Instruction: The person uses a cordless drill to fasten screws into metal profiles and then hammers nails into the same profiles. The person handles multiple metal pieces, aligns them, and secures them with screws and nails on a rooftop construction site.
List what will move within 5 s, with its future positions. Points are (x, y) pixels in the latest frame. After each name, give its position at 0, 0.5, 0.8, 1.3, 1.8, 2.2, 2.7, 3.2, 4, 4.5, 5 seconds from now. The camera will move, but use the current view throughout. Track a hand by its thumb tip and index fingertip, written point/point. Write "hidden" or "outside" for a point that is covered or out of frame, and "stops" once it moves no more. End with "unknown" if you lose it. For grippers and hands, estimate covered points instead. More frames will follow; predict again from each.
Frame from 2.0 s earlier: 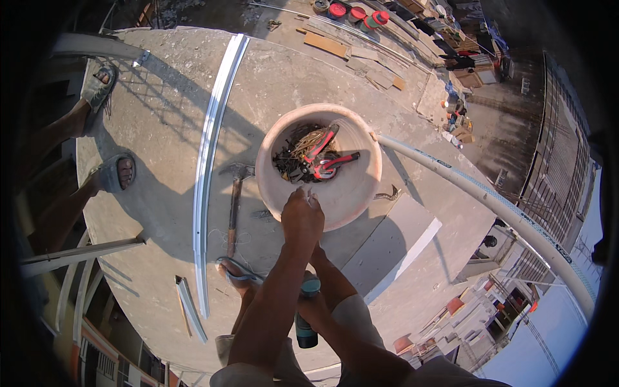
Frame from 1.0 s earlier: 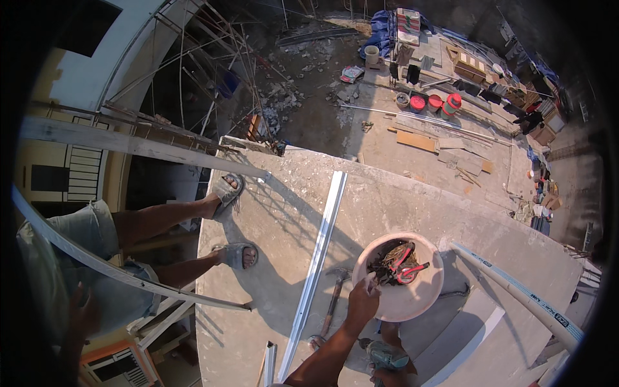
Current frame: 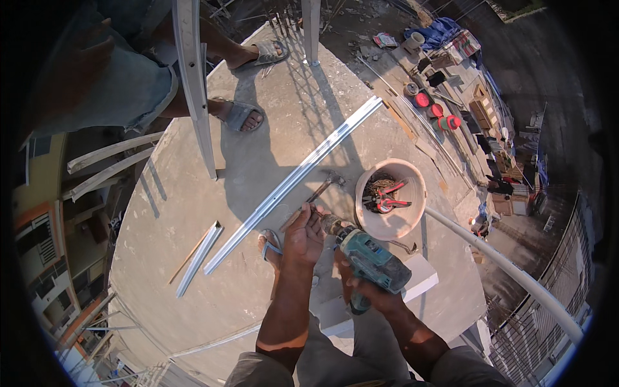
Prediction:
teal cordless drill: (369, 259) (309, 264) (257, 285) (273, 255) (278, 232) (276, 229) (264, 232) (261, 229) (263, 229) (266, 227) (266, 235)
small dark screw: (314, 210) (265, 222) (268, 220) (271, 217) (274, 216) (267, 214) (243, 216) (246, 215) stops
left hand: (303, 204)/(312, 207) (253, 219)/(263, 221) (232, 237)/(238, 240) (264, 227)/(269, 227) (276, 217)/(280, 215) (272, 215)/(276, 213) (251, 224)/(264, 226) (256, 227)/(262, 230) (255, 229)/(261, 227) (258, 228)/(265, 226) (245, 242)/(256, 242)
right hand: (355, 283)/(353, 259) (300, 288)/(293, 266) (262, 301)/(257, 269) (268, 276)/(274, 260) (278, 248)/(277, 233) (276, 243)/(275, 229) (264, 243)/(264, 224) (272, 244)/(268, 222) (279, 238)/(272, 218) (280, 234)/(273, 217) (277, 240)/(269, 223)

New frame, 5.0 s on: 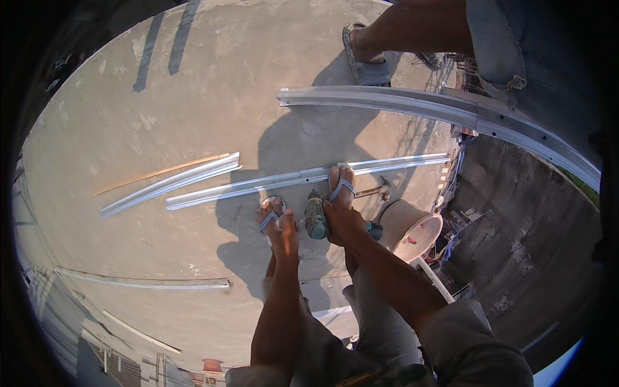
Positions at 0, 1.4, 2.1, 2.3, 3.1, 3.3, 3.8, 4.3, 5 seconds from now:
teal cordless drill: (317, 217) (350, 276) (354, 275) (375, 289) (391, 284) (392, 284) (395, 286) (391, 283) (380, 277)
small dark screw: hidden hidden hidden hidden (398, 236) (395, 235) (386, 232) (382, 231) (366, 229)
left hand: (290, 214)/(292, 216) (390, 205)/(389, 200) (403, 219)/(398, 217) (413, 232)/(406, 231) (402, 228)/(398, 234) (396, 230)/(390, 234) (388, 222)/(387, 229) (388, 223)/(381, 229) (371, 222)/(363, 227)
right hand: (332, 231)/(329, 207) (351, 282)/(344, 277) (355, 282)/(348, 275) (374, 297)/(374, 283) (384, 293)/(388, 281) (390, 289)/(397, 274) (387, 290)/(400, 275) (384, 287)/(397, 270) (373, 286)/(375, 280)

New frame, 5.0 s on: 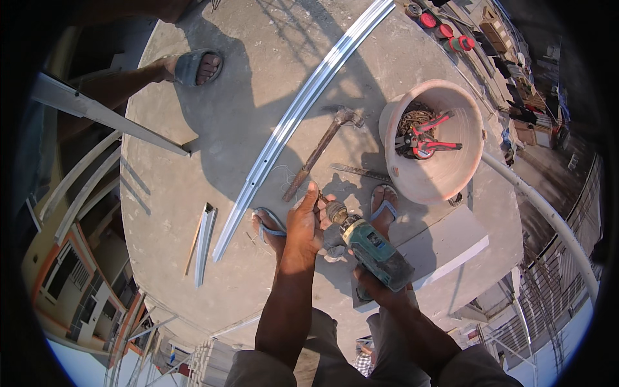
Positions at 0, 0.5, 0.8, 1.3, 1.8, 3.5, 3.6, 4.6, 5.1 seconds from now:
teal cordless drill: (373, 253) (355, 240) (337, 237) (309, 205) (294, 202) (265, 169) (265, 172) (289, 179) (287, 181)
long silver metal profile: (288, 123) (288, 127) (292, 126) (288, 131) (279, 129) (281, 174) (284, 173) (288, 168) (287, 168)
small dark screw: (319, 194) (303, 187) (289, 188) (271, 170) (251, 166) (254, 178) (254, 179) (267, 169) (266, 171)
left hand: (312, 185)/(319, 192) (270, 181)/(251, 171) (266, 178)/(253, 168) (265, 176)/(255, 169) (256, 175)/(247, 164) (265, 194)/(259, 190) (267, 193)/(263, 188) stops
right hand: (356, 273)/(361, 262) (338, 258)/(343, 246) (321, 255)/(327, 245) (297, 223)/(299, 205) (288, 221)/(285, 202) (272, 191)/(274, 177) (270, 194)/(274, 178) (299, 204)/(289, 179) (296, 205)/(285, 180)

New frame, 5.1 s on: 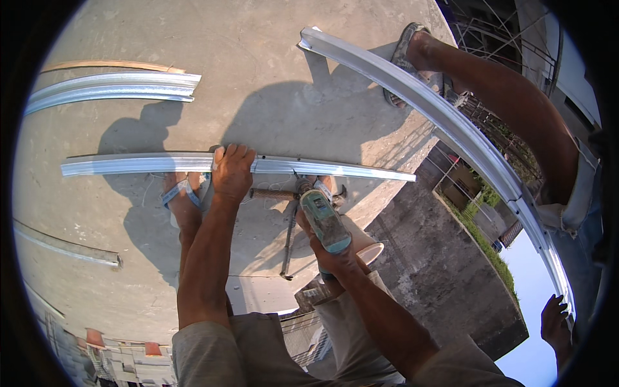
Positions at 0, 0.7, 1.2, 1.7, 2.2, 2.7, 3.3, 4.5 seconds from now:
teal cordless drill: (323, 220) (336, 225) (321, 284) (266, 310) (285, 303) (306, 283) (300, 268) (306, 258)
long silver metal profile: (271, 165) (266, 162) (266, 149) (292, 142) stops
small dark screw: (294, 171) hidden hidden hidden hidden hidden (268, 206) hidden
left hand: (246, 163)/(252, 155) (248, 170)/(249, 150) (233, 168)/(228, 143) (261, 202)/(256, 192) (296, 177)/(292, 173) (288, 204)/(281, 203) (273, 190)/(275, 190) (279, 185)/(282, 193)
right hand: (306, 238)/(316, 211) (320, 245)/(320, 229) (305, 301)/(298, 280) (256, 327)/(250, 307) (282, 318)/(273, 300) (293, 301)/(300, 280) (286, 287)/(294, 262) (292, 270)/(304, 246)

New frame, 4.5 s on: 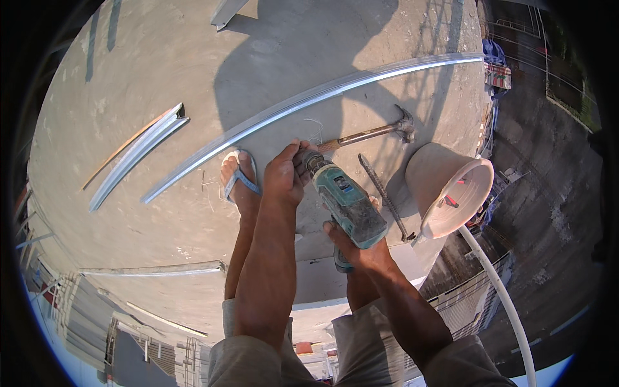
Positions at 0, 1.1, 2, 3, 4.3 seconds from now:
teal cordless drill: (346, 204) (336, 130) (331, 117) (330, 115) (343, 282)
long silver metal profile: (302, 101) (292, 109) (392, 67) stops
left hand: (293, 138)/(307, 144) (275, 127)/(265, 109) (285, 96)/(304, 98) (289, 99)/(307, 98) (444, 194)/(440, 186)
right hand: (331, 225)/(338, 190) (322, 155)/(323, 142) (322, 146)/(327, 116) (331, 139)/(324, 111) (336, 280)/(333, 276)

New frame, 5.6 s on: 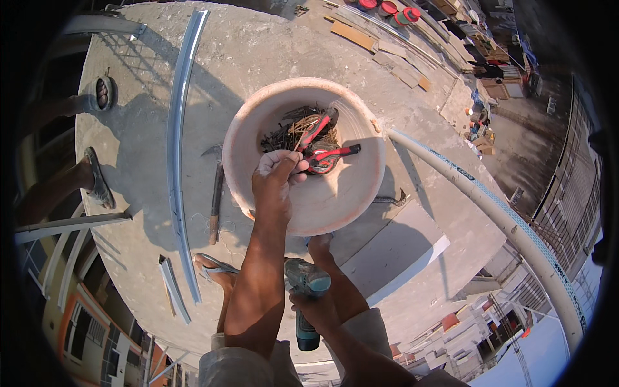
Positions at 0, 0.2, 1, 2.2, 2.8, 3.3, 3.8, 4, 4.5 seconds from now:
teal cordless drill: (307, 287) (307, 286) (302, 285) (259, 306) (229, 304) (208, 305) (208, 301) (212, 295) (219, 275)
small dark screw: hidden hidden hidden (203, 264) (191, 266) (196, 258) (192, 256) (194, 252) (194, 244)
left hand: (291, 154)/(289, 153) (300, 164)/(295, 162) (276, 132)/(271, 127) (198, 266)/(203, 258) (184, 266)/(190, 261) (191, 257)/(197, 254) (186, 256)/(194, 253) (188, 252)/(196, 248) (188, 246)/(194, 241)
right hand: (291, 295)/(295, 290) (290, 297)/(295, 290) (286, 298)/(290, 285) (255, 325)/(251, 309) (226, 321)/(226, 309) (216, 313)/(198, 287) (210, 309)/(202, 288) (213, 306)/(205, 286) (216, 294)/(216, 272)

